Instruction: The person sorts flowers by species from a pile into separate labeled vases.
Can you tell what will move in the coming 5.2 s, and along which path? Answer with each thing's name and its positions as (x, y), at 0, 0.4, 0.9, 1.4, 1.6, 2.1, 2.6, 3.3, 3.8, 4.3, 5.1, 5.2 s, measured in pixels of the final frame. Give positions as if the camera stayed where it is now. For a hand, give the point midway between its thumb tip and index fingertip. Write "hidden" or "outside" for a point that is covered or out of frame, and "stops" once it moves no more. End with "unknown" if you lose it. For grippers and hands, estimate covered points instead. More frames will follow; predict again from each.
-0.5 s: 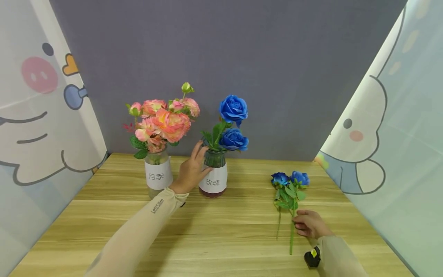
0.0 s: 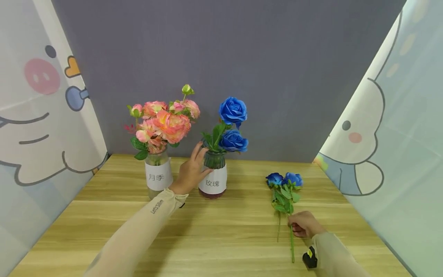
blue rose with leafy stem: (289, 200) (286, 199) (305, 191) (346, 199) (343, 198) (325, 189) (297, 172) (290, 149) (295, 139) (295, 121) (271, 114) (270, 112)
right hand: (294, 229) (290, 225) (300, 212) (325, 203) (321, 202) (301, 193) (273, 177) (265, 153) (266, 143) (263, 131) (242, 133) (243, 131)

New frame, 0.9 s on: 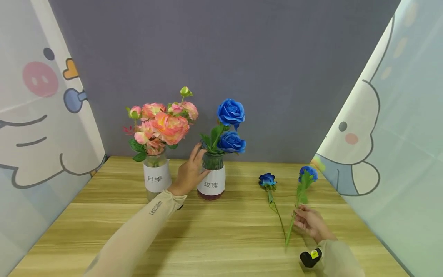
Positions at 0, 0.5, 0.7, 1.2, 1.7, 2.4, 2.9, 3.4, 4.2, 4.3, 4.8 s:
blue rose with leafy stem: (302, 192) (343, 199) (340, 198) (322, 189) (294, 172) (287, 150) (292, 140) (292, 122) (268, 115) (267, 114) (270, 111)
right hand: (298, 213) (322, 203) (318, 203) (299, 193) (271, 178) (263, 154) (264, 144) (260, 132) (240, 134) (241, 133) (248, 125)

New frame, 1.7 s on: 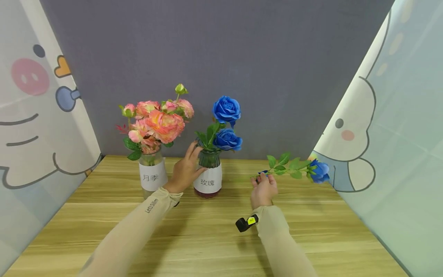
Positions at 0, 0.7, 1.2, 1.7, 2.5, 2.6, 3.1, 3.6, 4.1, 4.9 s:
blue rose with leafy stem: (291, 169) (283, 147) (288, 137) (288, 119) (264, 112) (263, 111) (266, 108) (242, 110) (251, 108) (241, 114)
right hand: (268, 175) (259, 151) (260, 141) (257, 129) (236, 132) (237, 130) (244, 122) (227, 131) (233, 129) (230, 139)

